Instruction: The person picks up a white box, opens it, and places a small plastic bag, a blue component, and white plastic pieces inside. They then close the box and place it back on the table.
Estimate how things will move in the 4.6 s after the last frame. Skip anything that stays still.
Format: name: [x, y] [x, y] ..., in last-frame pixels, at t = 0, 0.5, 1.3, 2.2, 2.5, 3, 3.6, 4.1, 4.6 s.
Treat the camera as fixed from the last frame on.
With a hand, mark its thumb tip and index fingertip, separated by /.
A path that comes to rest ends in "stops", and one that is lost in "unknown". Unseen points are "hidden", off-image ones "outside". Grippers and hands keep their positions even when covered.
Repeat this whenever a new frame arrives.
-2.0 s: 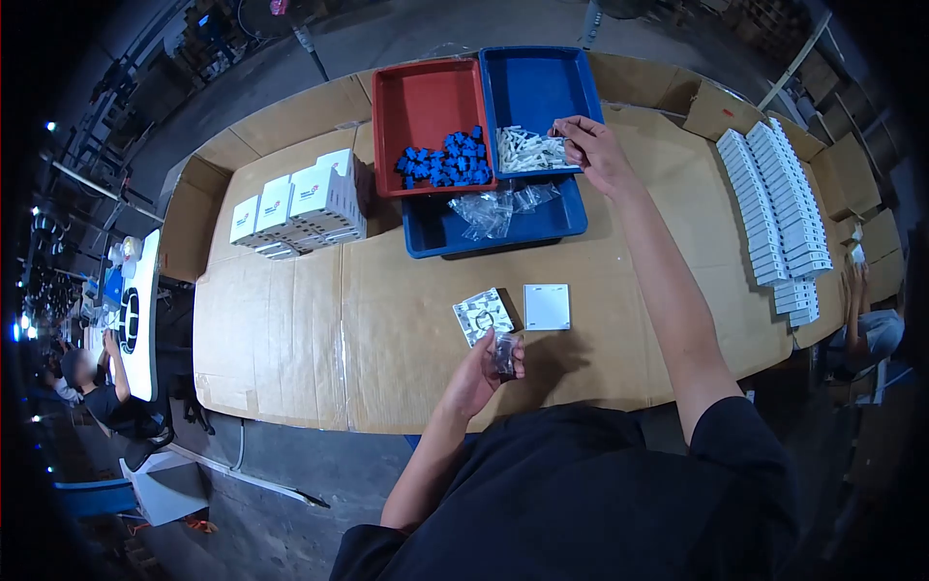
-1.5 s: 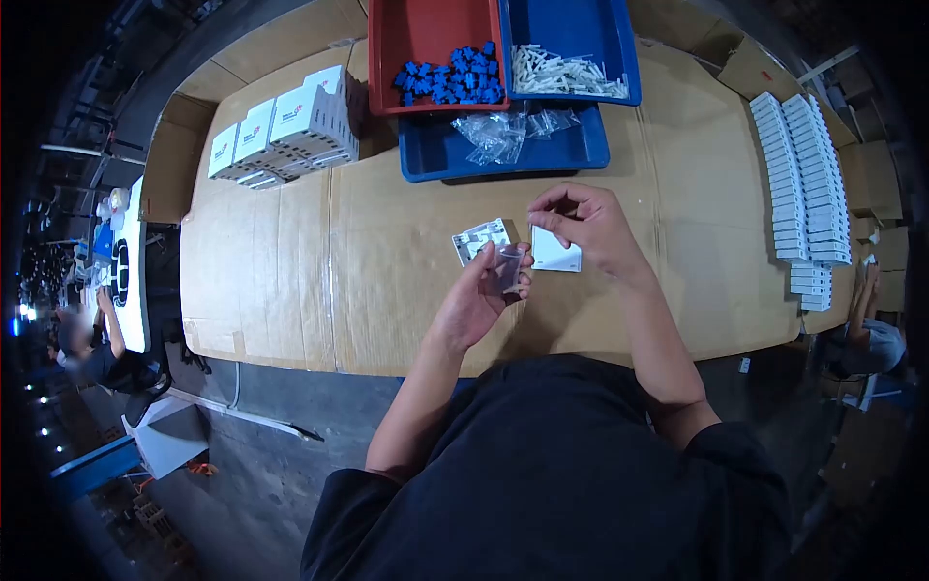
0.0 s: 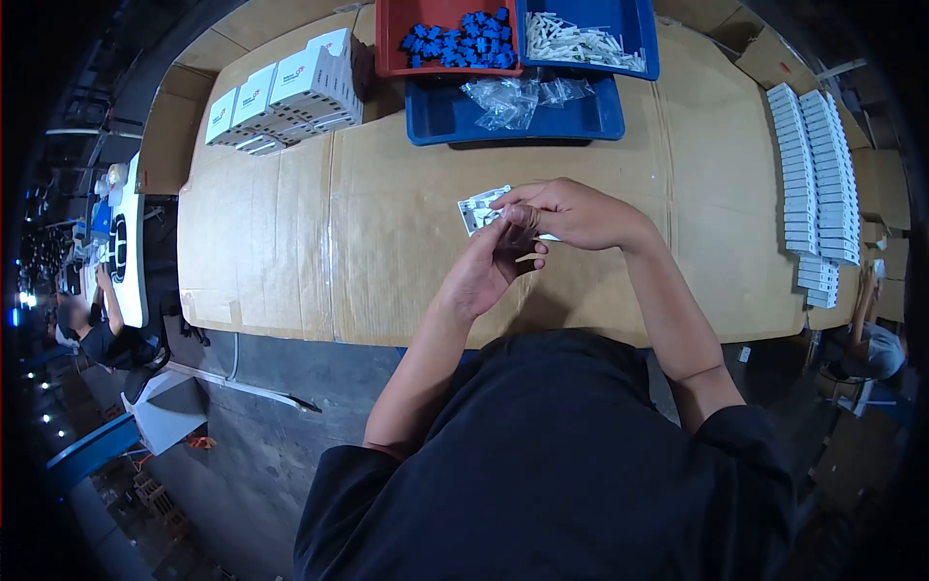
small white plastic piece: hidden hidden [608, 47] [523, 221] hidden hidden hidden hidden hidden
right hand: [509, 217]/[498, 216] [554, 144]/[540, 140] [593, 45]/[596, 39] [542, 226]/[531, 219] [532, 239]/[527, 246] [519, 225]/[509, 225] [513, 223]/[504, 223] [551, 140]/[539, 143] [592, 51]/[584, 51]

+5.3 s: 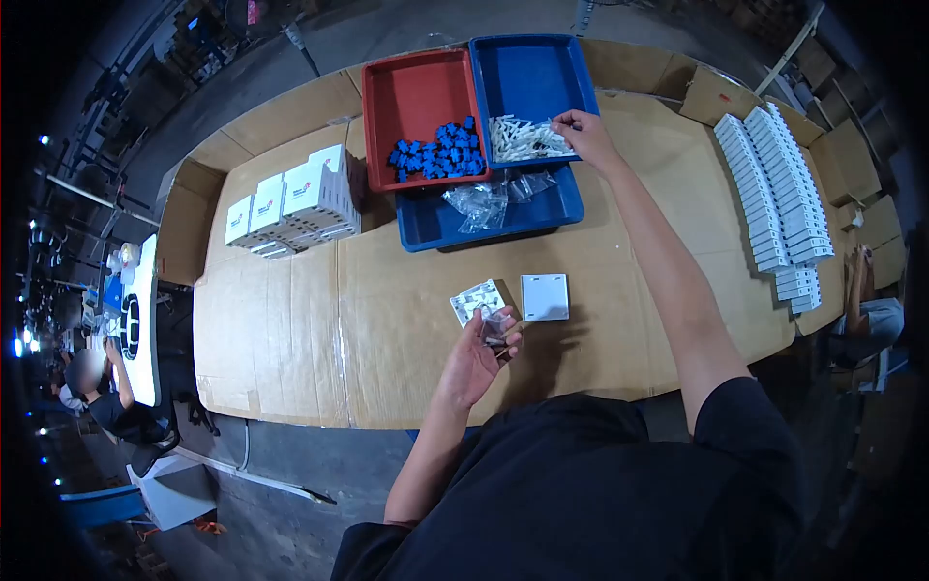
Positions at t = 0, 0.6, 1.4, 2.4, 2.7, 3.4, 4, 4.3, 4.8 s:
small white plastic piece: [556, 125] [539, 198] [499, 304] hidden hidden hidden hidden hidden hidden
small white plastic piece: hidden hidden hidden hidden hidden hidden [556, 120] [552, 145] [502, 291]
left hand: [473, 313]/[508, 309] [473, 306]/[508, 301] [482, 306]/[508, 305] [478, 310]/[505, 303] [509, 331]/[516, 315] [468, 316]/[495, 309] [469, 312]/[500, 303] [471, 307]/[504, 298] [474, 306]/[504, 300]
right hand: [553, 127]/[551, 125] [545, 200]/[540, 198] [510, 304]/[502, 299] [492, 305]/[486, 318] [526, 216]/[522, 221] [558, 139]/[558, 135] [554, 119]/[558, 119] [558, 144]/[554, 140] [509, 286]/[506, 280]

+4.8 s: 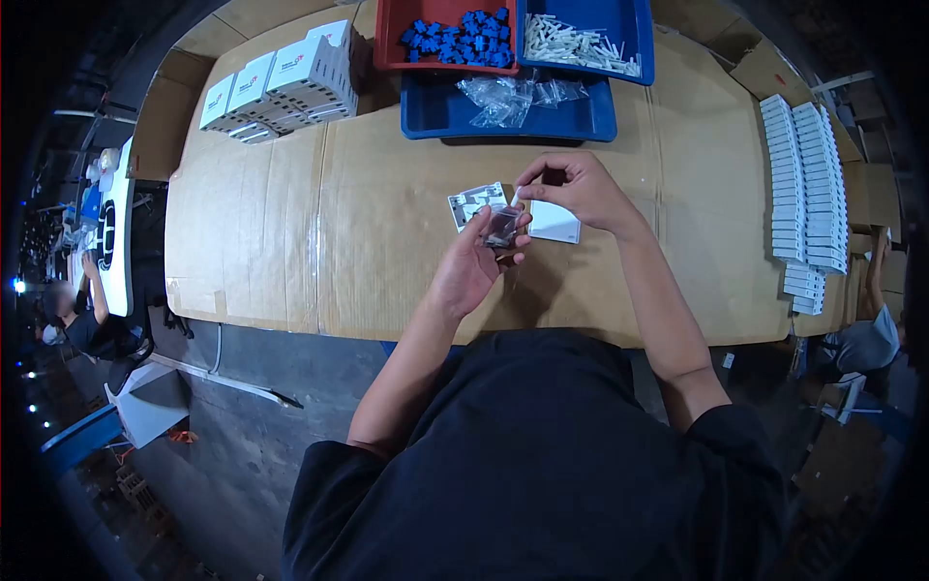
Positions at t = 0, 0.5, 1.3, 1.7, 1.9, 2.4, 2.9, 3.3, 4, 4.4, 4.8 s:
small clear plastic bag: [502, 228] [502, 236] [516, 239] [556, 274] [533, 254] [503, 233] [504, 228] [511, 228] [502, 241] [501, 225] [500, 222]
long white plastic strip: hidden hidden hidden hidden hidden [635, 14] [554, 153] [517, 204] hidden hidden hidden
left hand: [479, 209]/[515, 208] [489, 217]/[516, 222] [510, 233]/[526, 230] [554, 275]/[569, 265] [528, 244]/[546, 241] [482, 211]/[520, 213] [485, 208]/[519, 205] [486, 206]/[522, 206] [483, 215]/[512, 214] [497, 224]/[515, 223] [498, 223]/[504, 214]
right hand: [526, 193]/[522, 185] [517, 224]/[506, 223] [535, 167]/[524, 171] [616, 64]/[609, 58] [607, 57]/[603, 52] [664, 14]/[655, 5] [576, 146]/[576, 136] [532, 203]/[529, 195] [519, 228]/[517, 222] [519, 228]/[523, 220] [513, 214]/[507, 194]

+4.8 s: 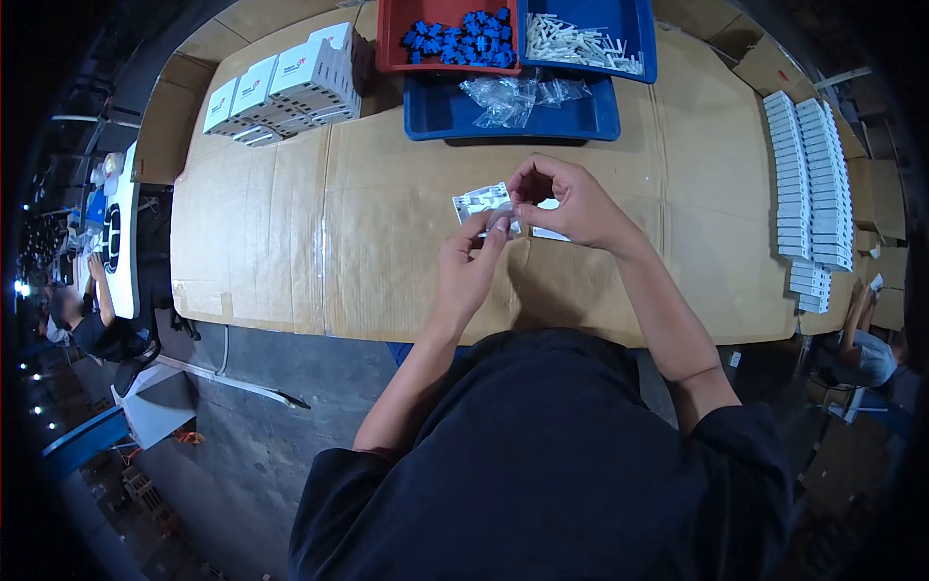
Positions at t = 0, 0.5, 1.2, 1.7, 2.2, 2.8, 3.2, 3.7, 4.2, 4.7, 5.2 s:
left hand: [502, 223]/[508, 215] [481, 216]/[482, 209] [489, 218]/[489, 211] [490, 220]/[493, 212] [469, 214]/[482, 211] [487, 228]/[491, 223] [486, 223]/[488, 218] [492, 225]/[487, 213] [498, 235]/[497, 218] [482, 223]/[481, 206] [481, 223]/[480, 206]
right hand: [517, 214]/[510, 194] [508, 212]/[502, 201] [506, 210]/[503, 206] [504, 214]/[500, 211] [506, 211]/[499, 211] [528, 211]/[518, 194] [512, 234]/[502, 200] [511, 226]/[502, 196] [509, 229]/[498, 199] [508, 218]/[503, 192] [506, 222]/[501, 197]

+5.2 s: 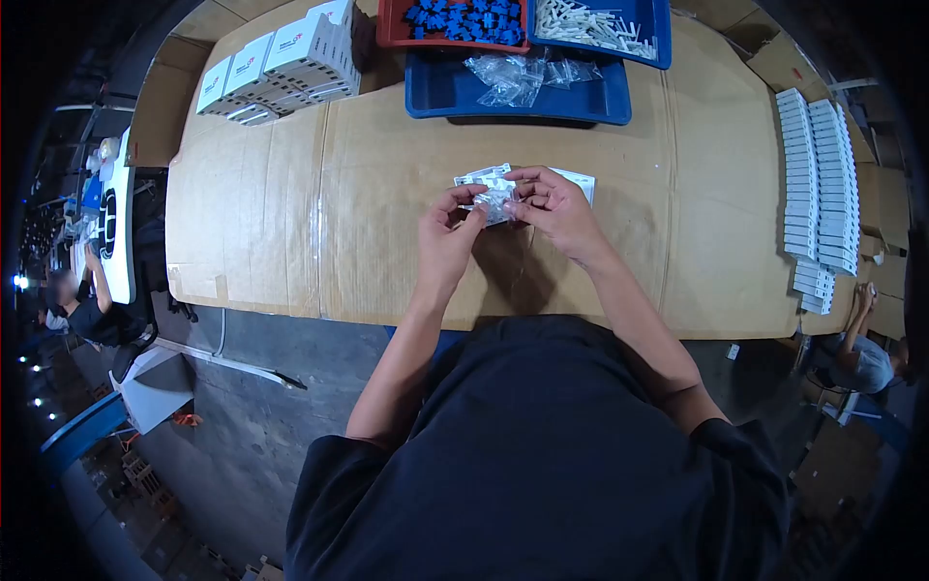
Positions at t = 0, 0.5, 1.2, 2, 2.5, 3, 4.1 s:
left hand: [484, 206]/[483, 187] [485, 196]/[482, 182] [475, 207]/[474, 196] [480, 234]/[476, 210] [480, 233]/[477, 211] [489, 232]/[454, 179] [489, 230]/[458, 180]
right hand: [510, 206]/[505, 179] [512, 194]/[502, 177] [507, 203]/[505, 191] [511, 209]/[511, 204] [512, 207]/[509, 203] [486, 4]/outside [536, 23]/[548, 10]

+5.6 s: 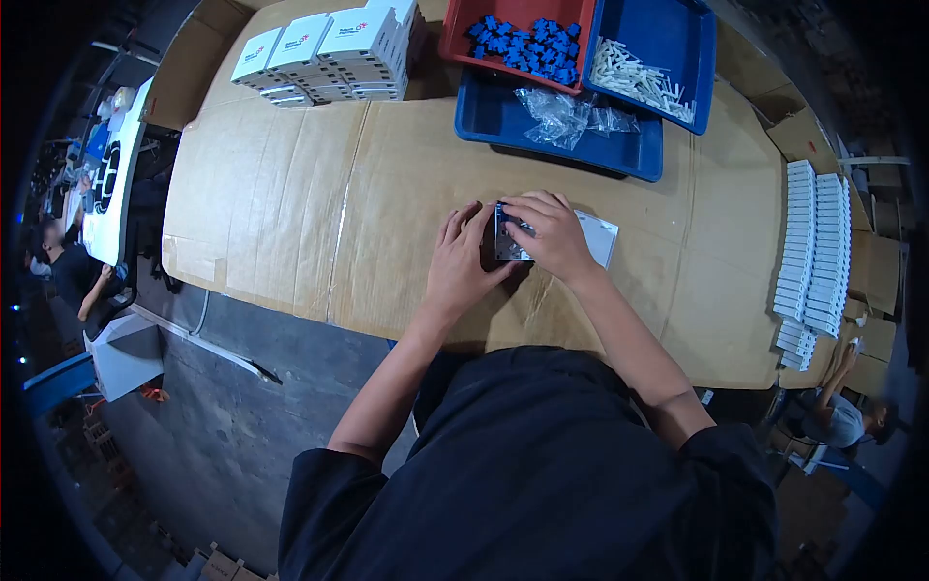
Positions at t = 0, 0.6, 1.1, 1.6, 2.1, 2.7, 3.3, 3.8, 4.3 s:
small clear plastic bag: [514, 238] [514, 238] [523, 238] [512, 253] [541, 261] [542, 259] [534, 263] [535, 271] [532, 274]
white plastic box base: [514, 234] [521, 232] [526, 237] [517, 257] [549, 267] [553, 265] [543, 269] [542, 278] [538, 281]
white square box lid: [595, 240] [592, 246] [610, 236] [610, 232] [606, 237] [575, 233] [550, 245] [546, 256] [541, 260]
small blue component: [504, 212] [510, 207] [519, 210] [537, 272] [575, 283] [579, 278] [566, 282] [563, 285] [558, 290]
left hand: [514, 263]/[492, 203] [514, 270]/[480, 210] [535, 270]/[495, 212] [478, 231]/[521, 219] [510, 230]/[570, 237] [512, 224]/[569, 230] [508, 231]/[560, 235] [514, 238]/[562, 248] [513, 242]/[558, 253]
right hand: [511, 228]/[508, 209] [576, 257]/[581, 218] [627, 241]/[625, 238] [594, 249]/[618, 212] [616, 218]/[579, 197] [570, 243]/[543, 214] [550, 254]/[528, 234] [543, 260]/[524, 243] [538, 256]/[526, 267]

